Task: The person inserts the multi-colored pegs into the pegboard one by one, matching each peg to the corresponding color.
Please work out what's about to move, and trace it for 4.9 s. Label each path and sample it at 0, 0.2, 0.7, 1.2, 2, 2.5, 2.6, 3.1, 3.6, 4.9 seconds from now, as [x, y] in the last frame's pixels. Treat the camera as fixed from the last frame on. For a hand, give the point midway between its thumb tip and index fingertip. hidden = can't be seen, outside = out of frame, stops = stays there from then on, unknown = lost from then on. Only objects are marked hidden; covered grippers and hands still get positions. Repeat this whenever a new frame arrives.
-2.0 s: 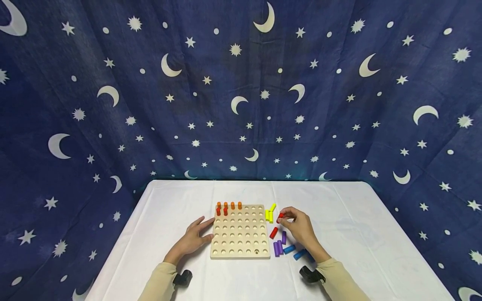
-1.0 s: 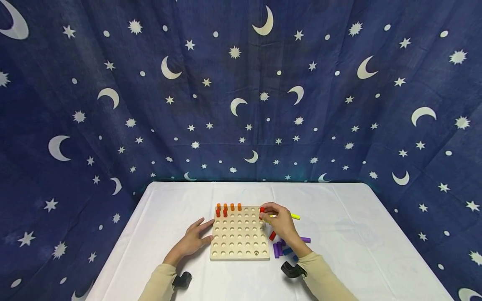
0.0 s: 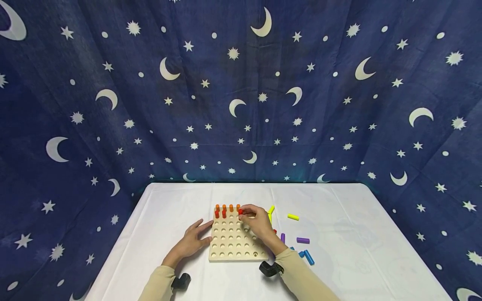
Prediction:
red peg: [241, 212] [237, 211] [233, 210] [232, 211] stops
right hand: [240, 214] [237, 212] [233, 212] [232, 213] [231, 212] [232, 214] [232, 214] [238, 210] [253, 205] [277, 227]

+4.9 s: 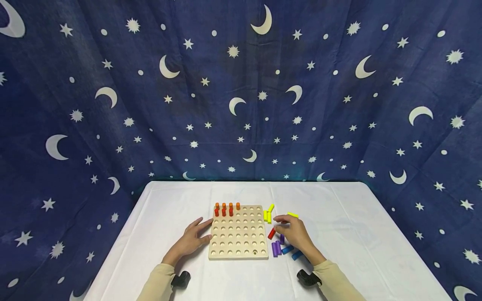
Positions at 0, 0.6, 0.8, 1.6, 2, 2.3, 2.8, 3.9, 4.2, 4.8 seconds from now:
red peg: [272, 233] [272, 233] [272, 234] [271, 233] [272, 228] [276, 224] [277, 218] [260, 209] [254, 210] [242, 210]
right hand: [276, 225] [275, 230] [275, 231] [276, 234] [278, 230] [280, 225] [280, 217] [263, 209] [256, 209] [243, 209]

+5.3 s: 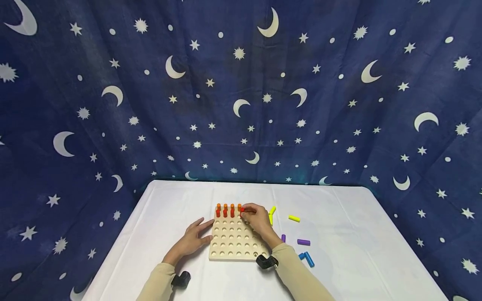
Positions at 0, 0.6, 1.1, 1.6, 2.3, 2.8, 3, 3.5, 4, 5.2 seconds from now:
right hand: [242, 212] [240, 212] [241, 214] [244, 211] [264, 214] [282, 216] [289, 219] [305, 224] [301, 222] [303, 217]

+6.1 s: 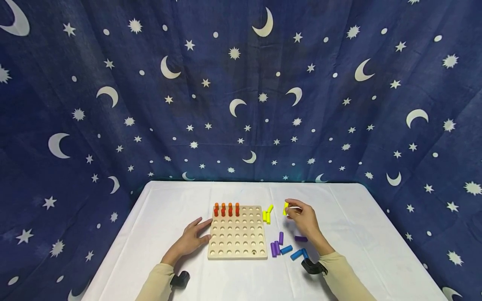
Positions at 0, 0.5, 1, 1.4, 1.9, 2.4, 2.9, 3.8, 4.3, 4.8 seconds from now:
yellow peg: [285, 209] [268, 208] [253, 208] [240, 210] [229, 211] [220, 214] [216, 217] stops
right hand: [288, 206] [269, 208] [253, 209] [240, 211] [230, 213] [220, 216] [216, 218] [220, 219] [234, 215] [250, 209]

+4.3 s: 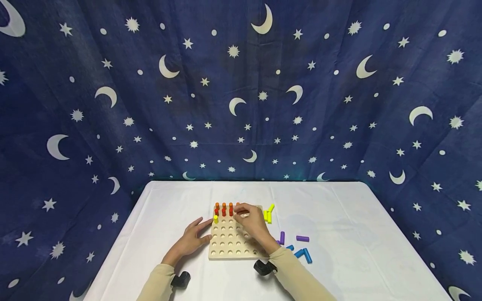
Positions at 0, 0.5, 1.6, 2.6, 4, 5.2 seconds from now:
yellow peg: [270, 217] [270, 217] [270, 217] [269, 216] [269, 211] [239, 215]
right hand: [235, 215] [251, 209] [275, 211] [271, 218] [270, 214] [239, 217]

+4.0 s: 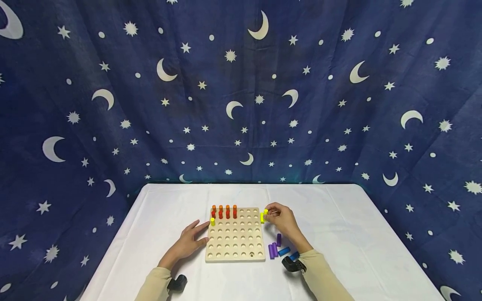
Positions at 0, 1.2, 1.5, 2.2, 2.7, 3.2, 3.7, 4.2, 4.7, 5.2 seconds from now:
yellow peg: [265, 213] [236, 217] [230, 218] [222, 219] stops
right hand: [267, 216] [236, 219] [230, 220] [222, 221] [221, 221] [221, 223] [230, 216] [251, 209] [265, 205] [272, 206]

